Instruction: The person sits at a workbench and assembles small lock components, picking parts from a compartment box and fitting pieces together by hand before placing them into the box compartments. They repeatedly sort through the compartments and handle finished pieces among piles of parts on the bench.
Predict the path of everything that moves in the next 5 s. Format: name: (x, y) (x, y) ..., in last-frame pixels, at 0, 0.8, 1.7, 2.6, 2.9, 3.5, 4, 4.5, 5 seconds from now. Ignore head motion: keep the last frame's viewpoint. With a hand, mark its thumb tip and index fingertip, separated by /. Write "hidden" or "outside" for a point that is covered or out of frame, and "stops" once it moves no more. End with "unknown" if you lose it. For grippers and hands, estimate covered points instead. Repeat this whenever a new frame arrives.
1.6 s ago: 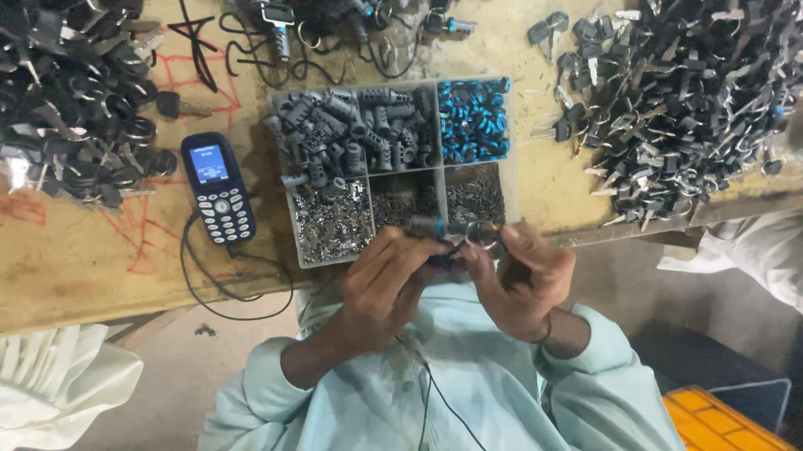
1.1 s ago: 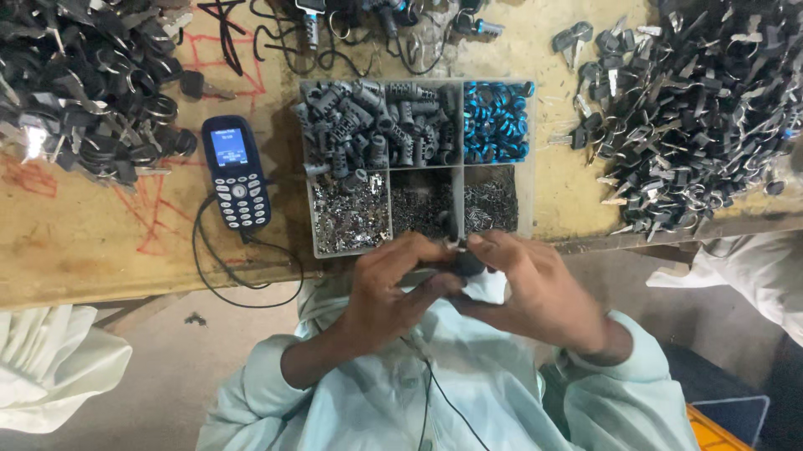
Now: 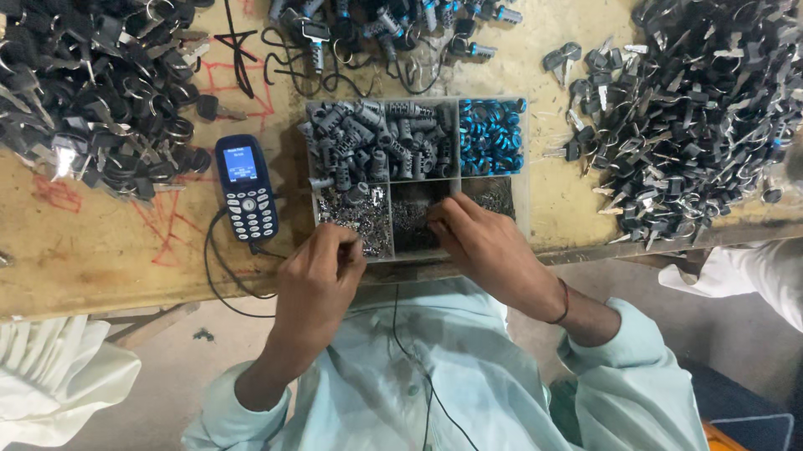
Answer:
left hand: (360, 244)/(350, 238) (426, 252)/(428, 237) (427, 253)/(427, 242) (421, 246)/(419, 240) (436, 250)/(434, 244) (446, 253)/(443, 247) (448, 265)/(452, 256) (429, 279)/(435, 268) (418, 247)/(425, 246)
right hand: (434, 233)/(436, 219) (449, 242)/(444, 244) (447, 242)/(443, 219) (506, 217)/(507, 204) (483, 216)/(488, 204) (478, 247)/(484, 236) (464, 269)/(470, 256) (451, 279)/(452, 258) (453, 169)/(461, 161)

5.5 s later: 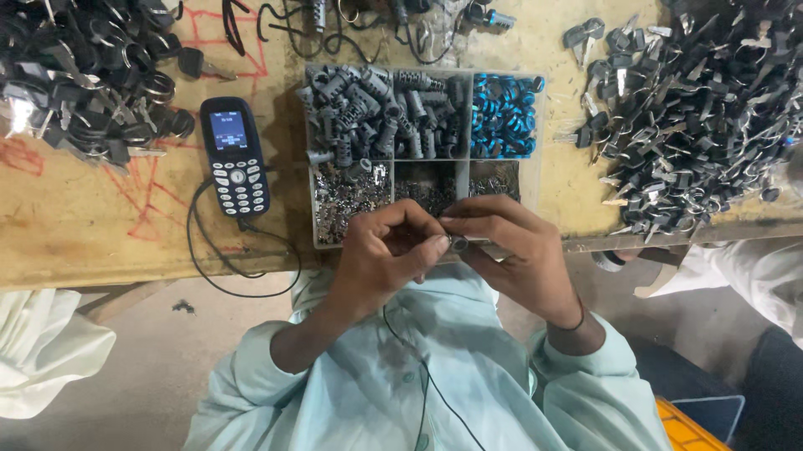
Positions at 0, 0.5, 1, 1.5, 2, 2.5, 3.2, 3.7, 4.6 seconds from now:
blue lock cap: hidden hidden hidden hidden hidden hidden hidden (531, 173) (456, 238)
left hand: (439, 244)/(436, 243) (447, 255)/(438, 253) (449, 265)/(434, 264) (444, 258)/(431, 261) (447, 250)/(439, 249) (447, 247)/(449, 233) (448, 244)/(451, 234) (450, 243)/(461, 232) (450, 243)/(468, 223)
right hand: (460, 248)/(450, 221) (473, 247)/(458, 226) (487, 256)/(458, 238) (481, 253)/(457, 236) (492, 259)/(463, 234) (497, 189)/(485, 165) (503, 102)/(505, 88) (541, 170)/(530, 154) (552, 161)/(532, 151)

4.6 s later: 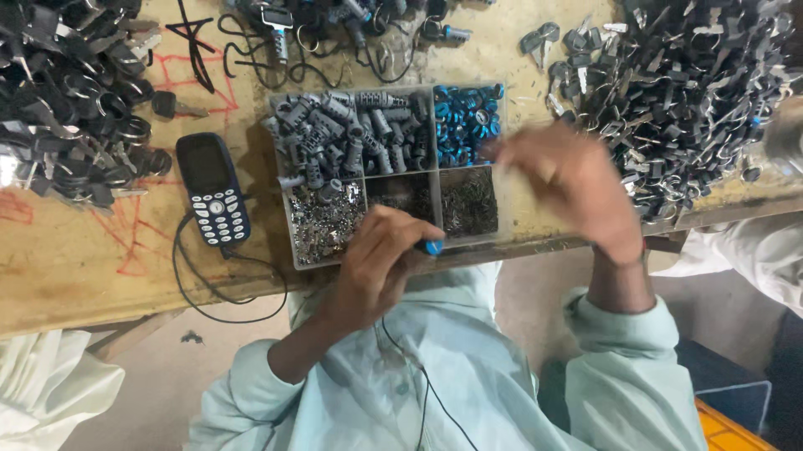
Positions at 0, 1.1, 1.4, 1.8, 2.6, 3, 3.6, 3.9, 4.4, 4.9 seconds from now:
pair of black-headed keys on a ring: (540, 41) (521, 138) (517, 226) (459, 248) (519, 187) stops
gray lock cylinder: (425, 246) (409, 234) (428, 247) (425, 256) (520, 154) stops
blue lock cap: (433, 247) (419, 234) (438, 249) (434, 256) (521, 165) stops
left hand: (420, 253)/(432, 232) (418, 240)/(419, 218) (429, 249)/(441, 231) (419, 260)/(428, 237) (345, 240)/(334, 236) (341, 246)/(333, 229) (392, 238)/(395, 227) (396, 232)/(392, 220) (406, 240)/(410, 225) (404, 250)/(410, 236)
right hand: (509, 165)/(486, 158) (518, 174)/(518, 145) (522, 209)/(520, 193) (476, 253)/(470, 224) (524, 185)/(519, 154) (406, 232)/(411, 219) (426, 226)/(422, 222) (423, 223)/(422, 218) (426, 237)/(420, 237) (430, 247)/(417, 250)

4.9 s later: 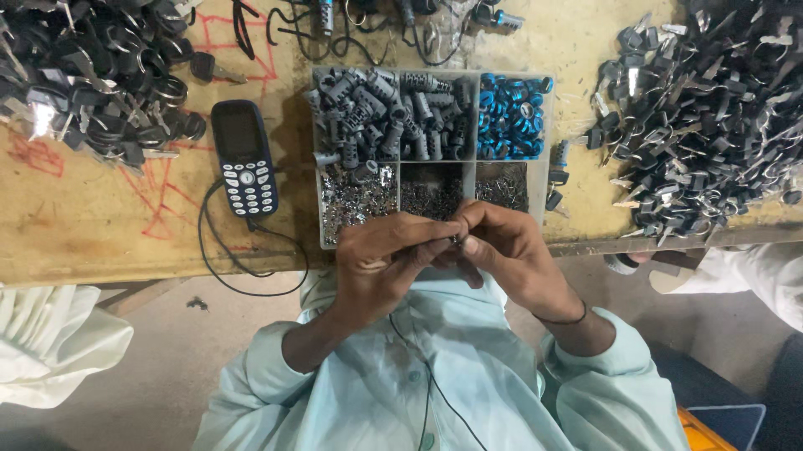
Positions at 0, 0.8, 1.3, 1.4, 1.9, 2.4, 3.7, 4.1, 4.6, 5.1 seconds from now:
gray lock cylinder: hidden hidden hidden hidden hidden hidden (459, 224) (455, 242) (452, 238) (459, 243)
left hand: (441, 240)/(450, 227) (439, 237)/(440, 230) (457, 230)/(461, 225) (455, 239)/(463, 234) (451, 252)/(456, 242) (436, 263)/(440, 251) (433, 257)/(439, 252) (445, 254)/(438, 249) (451, 238)/(441, 238) (452, 253)/(457, 243)
right hand: (467, 240)/(451, 242) (508, 219)/(512, 203) (472, 244)/(481, 233) (469, 252)/(478, 241) (468, 254)/(480, 243) (458, 263)/(459, 256) (458, 235)/(450, 211) (473, 244)/(457, 228) (485, 246)/(455, 228) (544, 106)/(550, 104)

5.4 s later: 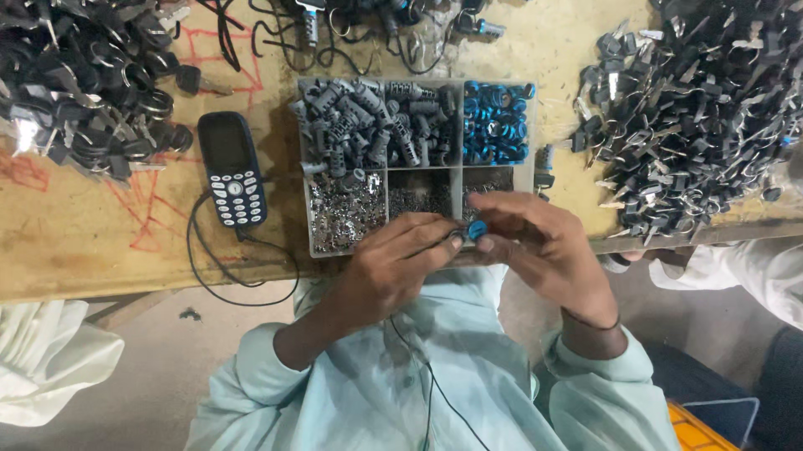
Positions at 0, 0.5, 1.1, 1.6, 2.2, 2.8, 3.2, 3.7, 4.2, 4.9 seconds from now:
pair of black-headed keys on a ring: (543, 185) (543, 185) (543, 192) (484, 228) (452, 232) hidden hidden hidden hidden hidden
gray lock cylinder: (545, 157) (545, 157) (545, 157) (438, 204) (430, 209) hidden hidden hidden hidden hidden
blue lock cap: (545, 168) (545, 168) (545, 168) (454, 212) (440, 220) hidden hidden hidden hidden hidden
gray lock cylinder: (455, 236) (455, 256) (443, 262) (457, 259) (434, 251) hidden hidden hidden hidden hidden
blue lock cap: (477, 229) (464, 257) (452, 265) (449, 258) (447, 250) hidden hidden hidden hidden hidden
left hand: (433, 260)/(451, 243) (434, 280)/(447, 264) (447, 269)/(451, 249) (448, 263)/(462, 240) (440, 255)/(441, 230) (358, 232)/(350, 227) (353, 240)/(344, 236) (415, 243)/(419, 231) (427, 237)/(429, 223) (421, 245)/(421, 230)
right hand: (491, 240)/(483, 200) (469, 254)/(460, 241) (539, 224)/(546, 198) (493, 241)/(530, 228) (442, 299)/(475, 239) (441, 234)/(438, 215) (428, 228)/(434, 214) (450, 220)/(446, 222) (453, 230)/(441, 236) (441, 235)/(439, 226)

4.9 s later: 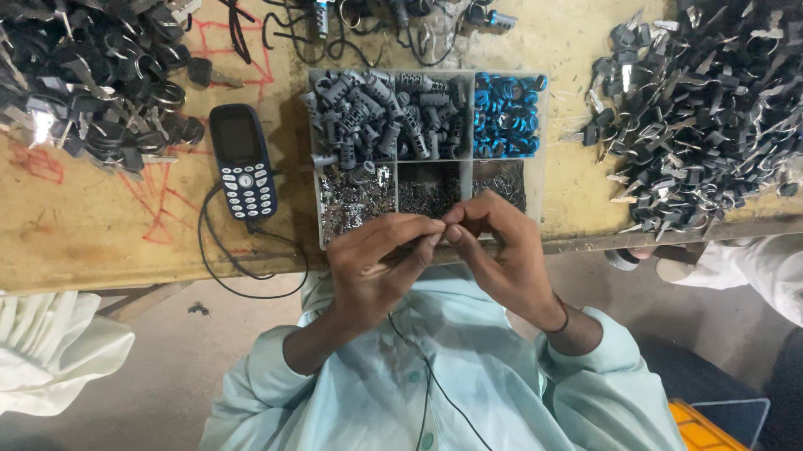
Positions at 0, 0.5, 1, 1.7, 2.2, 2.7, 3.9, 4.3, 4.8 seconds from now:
left hand: (432, 236)/(433, 221) (425, 234)/(427, 222) (429, 233)/(422, 221) (429, 245)/(430, 242) (430, 239)/(426, 234) (459, 240)/(455, 232) (445, 258)/(448, 250) (433, 248)/(438, 245) (436, 245)/(436, 241)
right hand: (451, 227)/(449, 219) (447, 230)/(442, 224) (444, 225)/(444, 220) (434, 243)/(443, 217) (515, 214)/(520, 206) (520, 210)/(523, 192) (467, 266)/(465, 257) (434, 125)/(444, 108) (451, 249)/(450, 201)

